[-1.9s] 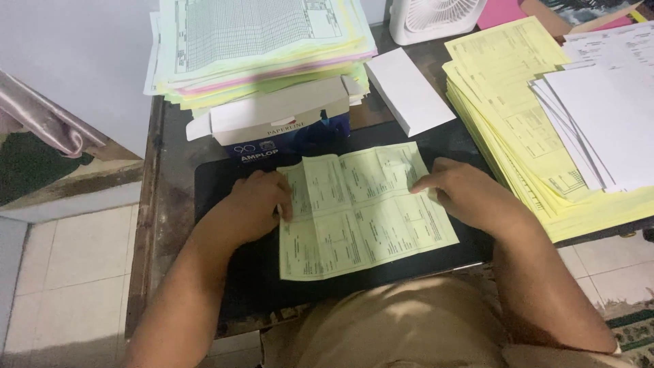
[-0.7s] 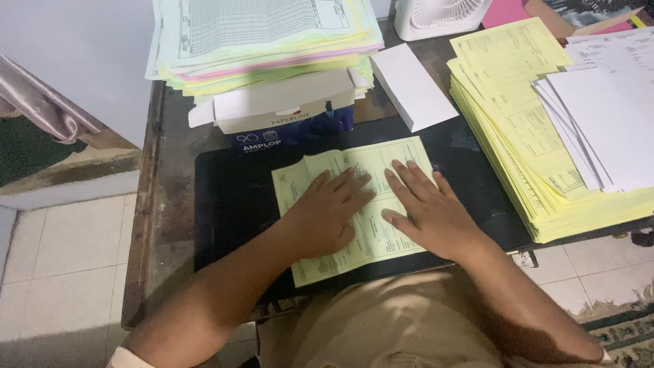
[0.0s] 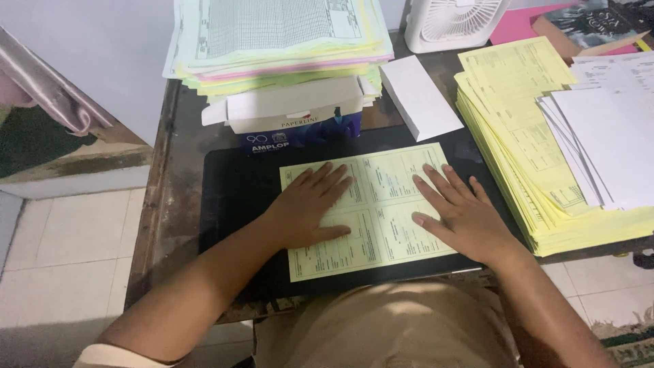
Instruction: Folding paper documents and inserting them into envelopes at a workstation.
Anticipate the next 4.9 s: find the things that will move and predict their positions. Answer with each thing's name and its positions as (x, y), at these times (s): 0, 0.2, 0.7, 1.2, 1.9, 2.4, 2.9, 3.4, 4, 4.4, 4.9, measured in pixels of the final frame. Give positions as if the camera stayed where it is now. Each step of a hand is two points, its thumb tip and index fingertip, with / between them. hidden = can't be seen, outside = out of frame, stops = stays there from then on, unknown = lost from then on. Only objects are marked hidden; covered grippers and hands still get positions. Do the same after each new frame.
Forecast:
yellow printed form: (370, 211) (370, 211) (360, 208) (357, 208) (358, 210) (355, 211) (354, 209) (353, 210) stops
left hand: (351, 231)/(352, 183) (338, 232)/(335, 177) (336, 237)/(335, 183) (350, 248)/(316, 199) (338, 240)/(332, 183) (364, 226)/(348, 168) (323, 225)/(302, 173) (367, 249)/(356, 206) (344, 253)/(298, 204) (322, 248)/(258, 212) (359, 229)/(345, 178)
right hand: (413, 219)/(416, 183) (416, 219)/(416, 182) (409, 229)/(411, 176) (379, 244)/(394, 185) (394, 227)/(400, 150) (353, 212)/(361, 168) (382, 207)/(391, 165) (367, 243)/(366, 198) (387, 238)/(404, 189) (415, 216)/(433, 181) (354, 209)/(350, 175)

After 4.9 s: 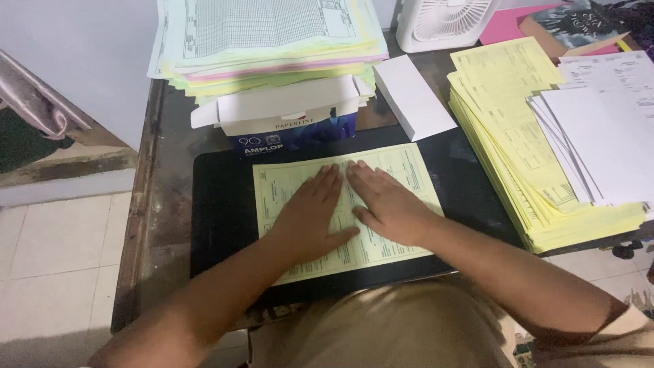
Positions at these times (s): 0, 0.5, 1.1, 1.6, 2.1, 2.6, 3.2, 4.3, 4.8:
yellow printed form: (347, 209) (344, 209) (343, 211) (343, 211) (342, 211) (341, 211) (343, 209) (343, 210) (340, 228)
left hand: (358, 230)/(341, 179) (350, 231)/(290, 176) (356, 236)/(337, 180) (331, 241)/(304, 186) (336, 245)/(323, 193) (328, 253)/(318, 198) (307, 256)/(290, 205) (304, 239)/(283, 191) (287, 311)/(284, 265)
right hand: (352, 210)/(347, 176) (358, 210)/(388, 163) (352, 226)/(348, 183) (378, 216)/(391, 174) (407, 210)/(396, 180) (367, 231)/(372, 190) (407, 232)/(420, 191) (389, 212)/(387, 179) (424, 286)/(398, 231)

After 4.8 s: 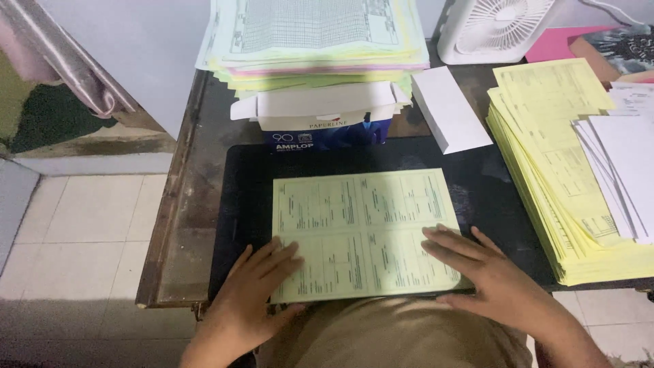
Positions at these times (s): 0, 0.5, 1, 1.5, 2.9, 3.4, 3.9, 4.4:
yellow printed form: (364, 231) (360, 227) (337, 76) (314, 3) (314, 11) stops
white envelope: (451, 108) (451, 108) (451, 108) (451, 108) (461, 101) (396, 137) (384, 138) (468, 98)
left hand: (301, 306)/(303, 260) (274, 264)/(284, 251) (209, 130)/(214, 129) (241, 40)/(249, 39) (385, 185)/(386, 141) (348, 150)/(354, 134) (351, 149)/(325, 98) (332, 131)/(303, 98)
right hand: (443, 301)/(422, 242) (467, 258)/(443, 244) (504, 108)/(472, 83) (401, 24)/(387, 17) (445, 111)/(469, 59) (417, 130)/(411, 105) (422, 120)/(417, 113) (480, 97)/(480, 83)

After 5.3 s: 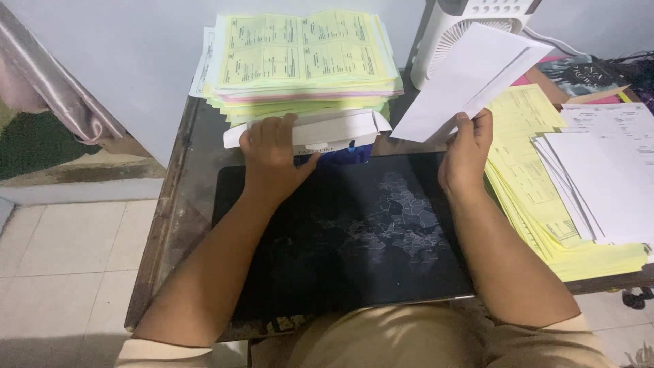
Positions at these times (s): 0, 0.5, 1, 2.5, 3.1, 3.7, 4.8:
white envelope: (468, 84) (449, 40) (299, 101) hidden hidden hidden hidden
blue and white envelope box: (313, 142) (314, 143) (309, 146) (308, 143) (309, 138) (298, 138) (298, 138)
left hand: (321, 148)/(293, 119) (319, 150)/(294, 136) (320, 151)/(291, 138) (321, 150)/(298, 128) (322, 159)/(301, 110) (323, 154)/(306, 110) (340, 167)/(322, 122)
right hand: (458, 117)/(461, 106) (443, 75)/(447, 62) (337, 93)/(323, 69) (329, 133)/(338, 88) (324, 153)/(330, 117) (342, 153)/(339, 113) (585, 191)/(600, 178)

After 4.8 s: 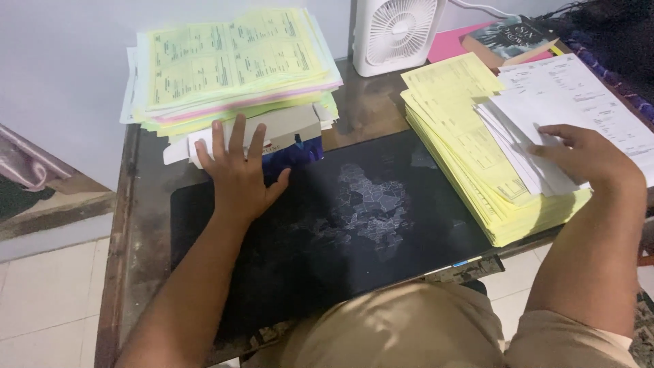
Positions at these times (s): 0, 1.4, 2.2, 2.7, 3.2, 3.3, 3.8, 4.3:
white envelope: (540, 138) (292, 136) (287, 149) (362, 90) (354, 129) (359, 128) (348, 122) (348, 122)
pale green printed form: hidden hidden (270, 144) (263, 139) (278, 150) (279, 151) (292, 154) (293, 167)
left hand: (291, 167)/(262, 125) (299, 188)/(280, 141) (290, 171)/(270, 158) (263, 149)/(262, 151) (258, 156)/(268, 151) (261, 157)/(271, 151) (282, 166)/(279, 160) (296, 173)/(290, 170)
right hand: (526, 146)/(539, 131) (331, 149)/(330, 139) (312, 160)/(311, 144) (390, 110)/(407, 85) (366, 134)/(368, 117) (361, 151)/(359, 140) (335, 143)/(336, 133) (296, 194)/(305, 150)

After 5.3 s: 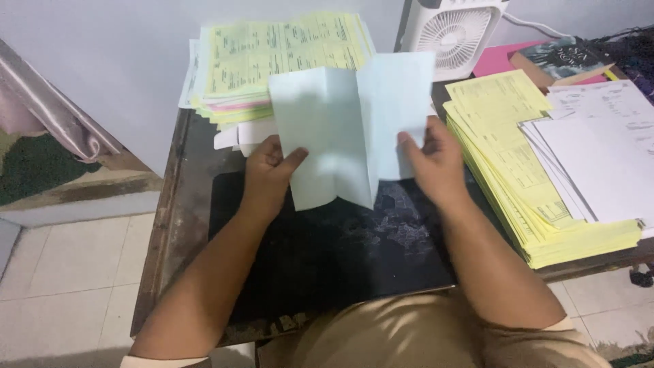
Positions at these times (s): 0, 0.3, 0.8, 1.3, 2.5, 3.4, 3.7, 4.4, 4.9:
pale green printed form: (353, 131) (361, 173) (345, 241) (355, 227) (346, 230) stops
left hand: (307, 146)/(301, 148) (270, 171)/(272, 164) (260, 254)/(278, 240) (384, 297)/(364, 240) (363, 279)/(322, 233) (362, 280)/(323, 231) (355, 282)/(312, 232) (404, 283)/(364, 222) (368, 279)/(321, 225)
right hand: (402, 136)/(405, 128) (447, 162)/(447, 155) (427, 226)/(413, 219) (368, 274)/(359, 227) (374, 268)/(374, 219) (376, 265)/(375, 219) (382, 265)/(380, 217) (388, 255)/(388, 212) (388, 258)/(389, 214)

